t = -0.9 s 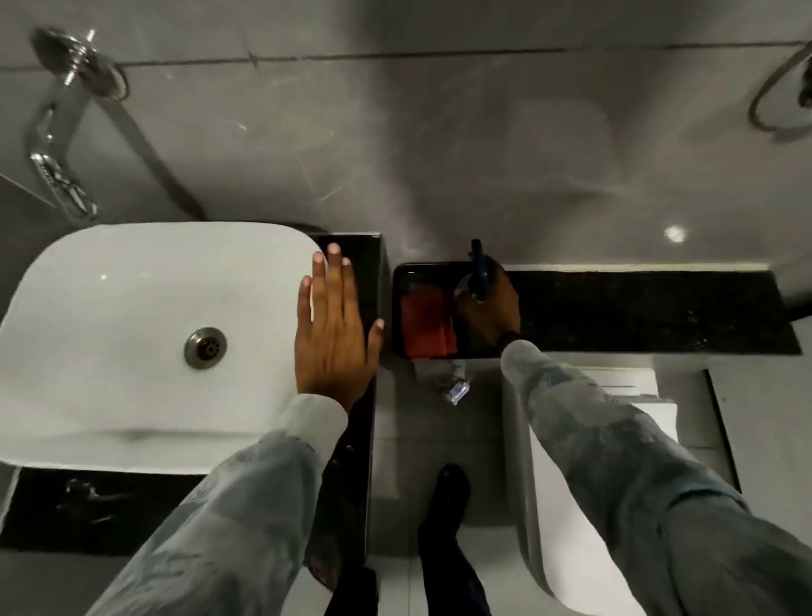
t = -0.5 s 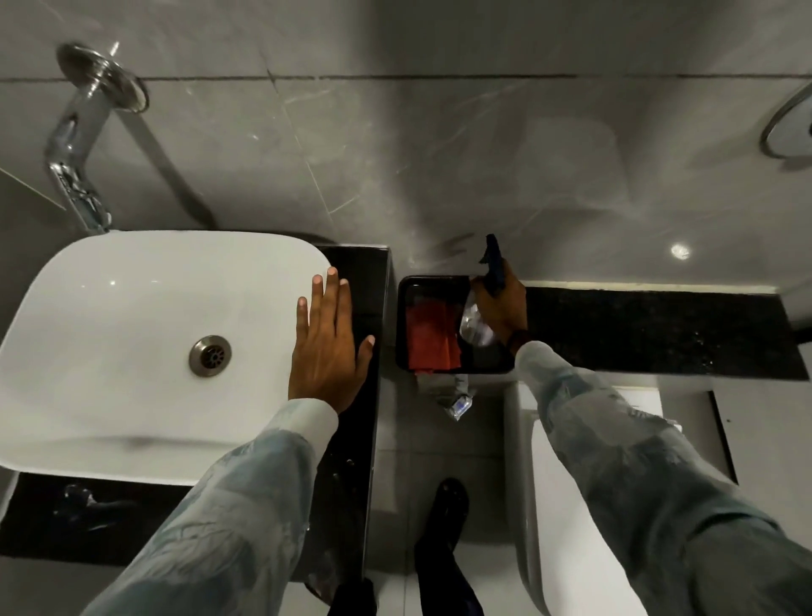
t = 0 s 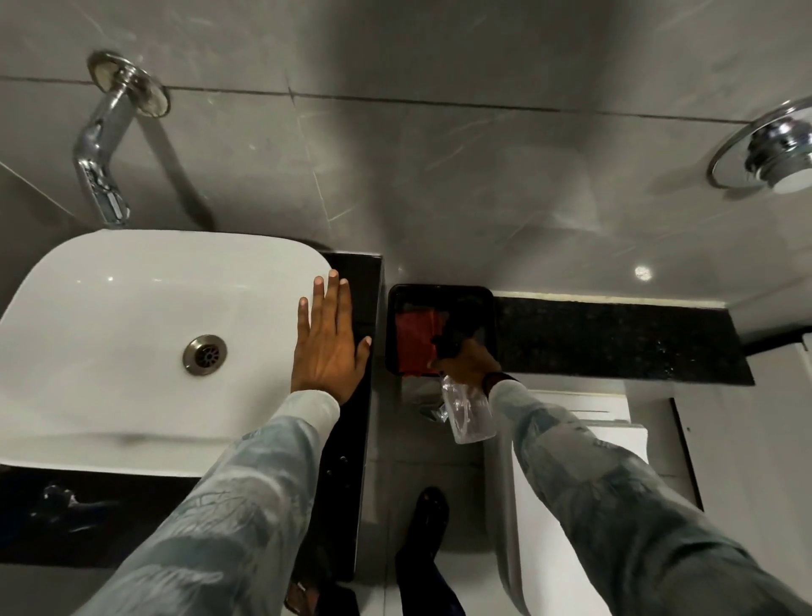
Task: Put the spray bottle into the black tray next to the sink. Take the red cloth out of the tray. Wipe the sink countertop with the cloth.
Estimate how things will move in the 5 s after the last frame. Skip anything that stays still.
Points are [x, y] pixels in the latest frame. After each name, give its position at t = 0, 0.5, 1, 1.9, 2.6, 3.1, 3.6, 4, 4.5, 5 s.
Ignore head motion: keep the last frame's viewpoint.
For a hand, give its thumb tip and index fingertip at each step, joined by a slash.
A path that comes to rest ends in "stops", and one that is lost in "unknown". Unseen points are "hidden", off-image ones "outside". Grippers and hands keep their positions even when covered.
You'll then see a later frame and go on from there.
clear spray bottle with dark blue trigger: [466, 391] [470, 401] [472, 318] stops
folded red cloth: [419, 340] [419, 340] [419, 340] [419, 340] [420, 334] [433, 393] [333, 505] [337, 503] [316, 484] [313, 543]
left hand: [363, 333]/[337, 281] [365, 333]/[339, 281] [365, 329]/[340, 281] [422, 345]/[419, 347] [419, 351]/[406, 353] [430, 389]/[427, 379] [247, 434]/[246, 442] [224, 435]/[220, 381] [229, 432]/[227, 374] [230, 434]/[225, 375]
right hand: [429, 364]/[439, 351] [436, 366]/[454, 358] [468, 295]/[475, 282] [452, 359]/[452, 365] [426, 352]/[429, 353] [437, 391]/[437, 384] [341, 506]/[353, 477] [334, 497]/[366, 483] [299, 487]/[339, 440] [309, 547]/[335, 491]

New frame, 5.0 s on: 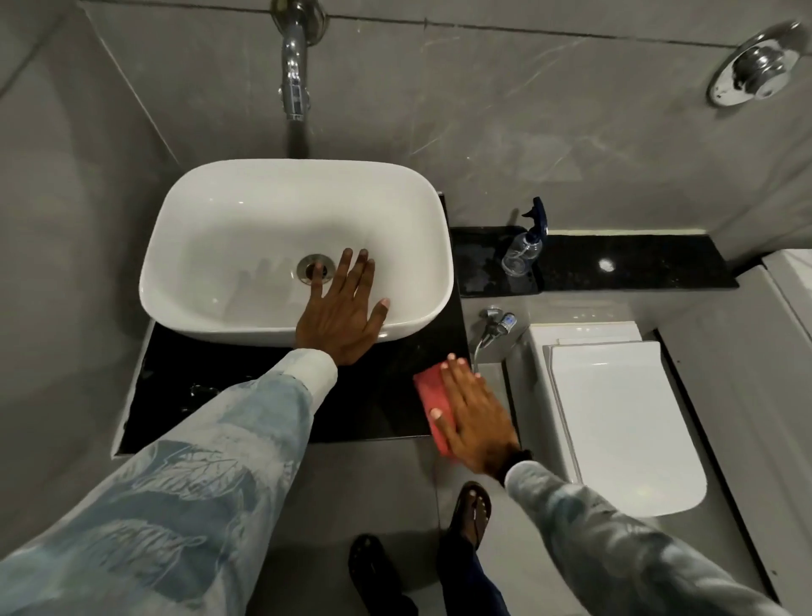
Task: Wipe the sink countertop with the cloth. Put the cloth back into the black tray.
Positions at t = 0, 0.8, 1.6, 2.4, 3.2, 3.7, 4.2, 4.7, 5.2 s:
folded red cloth: [441, 405] [406, 410] [412, 403] [166, 392] [169, 431] [421, 417] [417, 421] [484, 398] [515, 275]
left hand: [381, 301]/[365, 260] [380, 301]/[361, 262] [448, 410]/[422, 377] [181, 404]/[157, 372] [198, 438]/[157, 418] [438, 428]/[416, 389] [399, 435]/[380, 428] [468, 406]/[461, 397] [498, 282]/[486, 277]
right hand: [438, 409]/[449, 366] [390, 415]/[410, 369] [375, 289]/[390, 252] [353, 294]/[372, 250] [352, 298]/[369, 251] [366, 301]/[377, 253] [425, 428]/[442, 416] [495, 409]/[501, 399] [522, 278]/[524, 282]

